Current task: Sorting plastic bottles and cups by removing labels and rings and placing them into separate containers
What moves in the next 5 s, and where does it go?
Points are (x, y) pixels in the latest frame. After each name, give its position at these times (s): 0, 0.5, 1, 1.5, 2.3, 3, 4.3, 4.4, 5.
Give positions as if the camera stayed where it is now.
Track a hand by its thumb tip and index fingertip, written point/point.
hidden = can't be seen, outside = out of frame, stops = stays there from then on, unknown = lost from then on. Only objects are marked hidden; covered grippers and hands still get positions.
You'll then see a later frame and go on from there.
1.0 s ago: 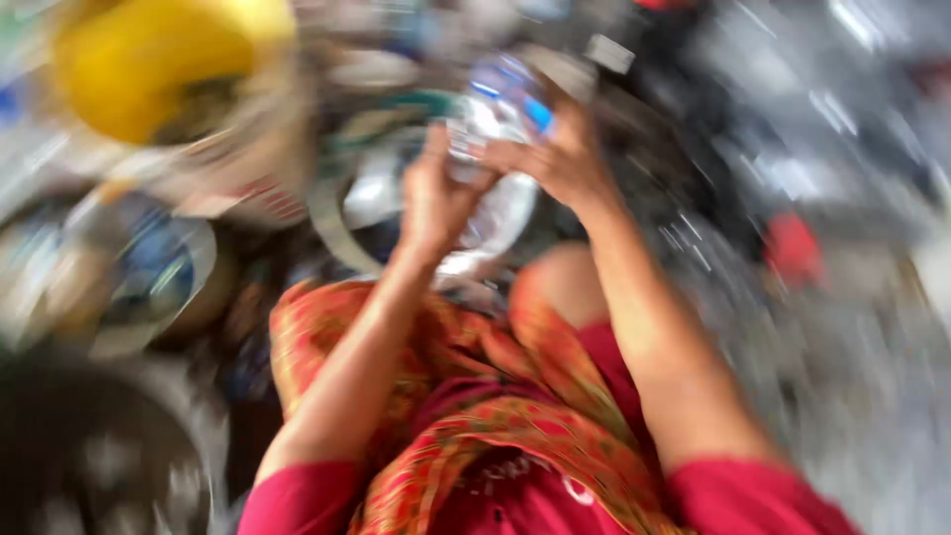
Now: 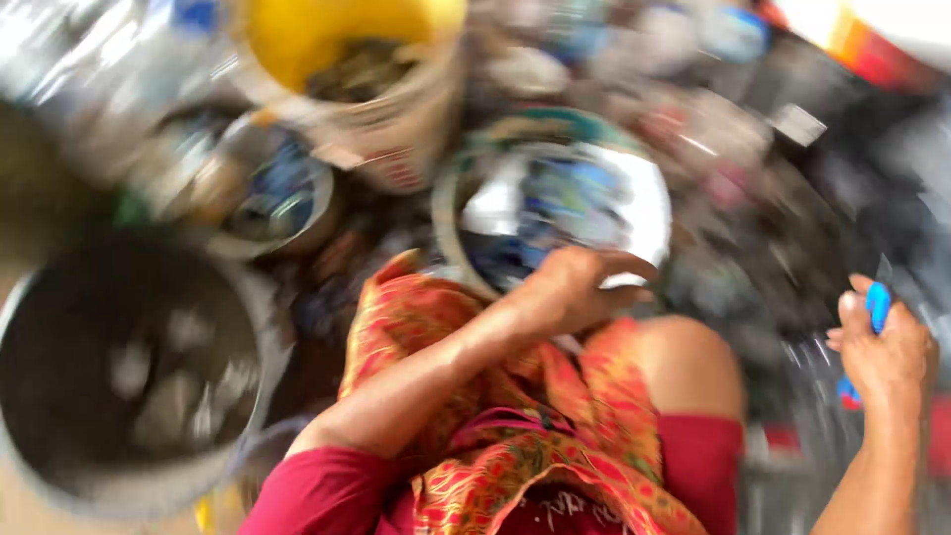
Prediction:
blue utility knife: (877, 309) (255, 137) (190, 130) (169, 171) (575, 224) hidden (579, 173) (587, 195) outside
cloudy whitish plastic bottle: (205, 181) (205, 181) (205, 181) (192, 180) (427, 184) (402, 249) (402, 143) (445, 170) outside
beige and pale blue label: hidden (137, 165) (137, 165) (129, 181) (504, 211) (528, 246) hidden hidden hidden
left hand: (635, 301)/(646, 280) (226, 238)/(214, 202) (179, 259)/(184, 227) (139, 271)/(147, 238) (499, 219)/(491, 192) (395, 262)/(410, 244) (309, 248)/(304, 230) (340, 275)/(334, 252) (838, 454)/(899, 433)
right hand: (853, 305)/(856, 287) (247, 172)/(245, 160) (195, 138)/(180, 120) (156, 209)/(165, 170) (561, 235)/(584, 244) (537, 267)/(543, 264) (546, 102)/(518, 116) (571, 113)/(519, 134) outside

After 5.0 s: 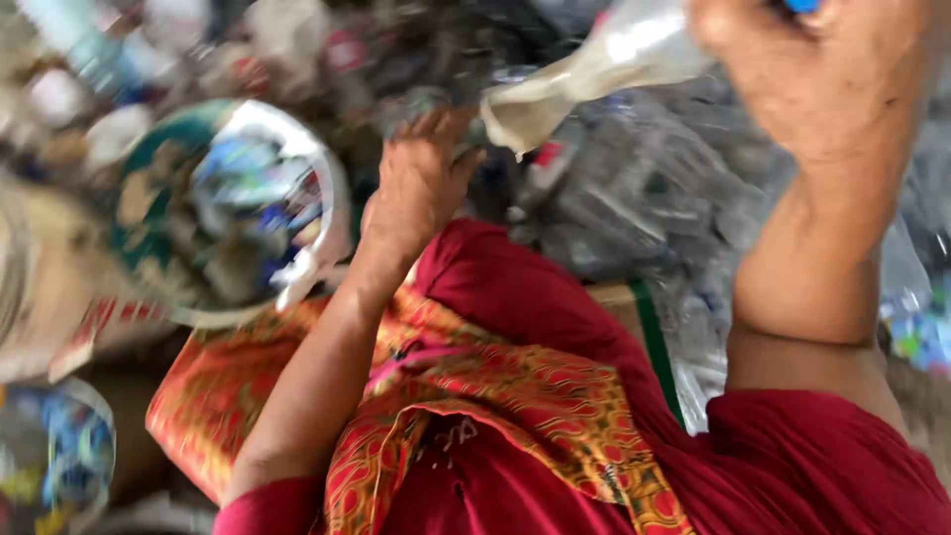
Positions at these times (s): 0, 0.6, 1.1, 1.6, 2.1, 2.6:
blue utility knife: (802, 4) (802, 221) (345, 111) (216, 82) (86, 52) (80, 83)
cloudy whitish plastic bottle: (609, 62) (784, 105) hidden hidden hidden hidden
left hand: (476, 157)/(474, 107) (458, 164)/(457, 138) (264, 207)/(263, 188) (135, 217)/(164, 203) (141, 219)/(163, 205) (123, 217)/(147, 201)
right hand: outside (781, 228)/(785, 235) (342, 132)/(343, 126) (168, 5)/outside (84, 82)/(81, 59) (103, 116)/(105, 109)

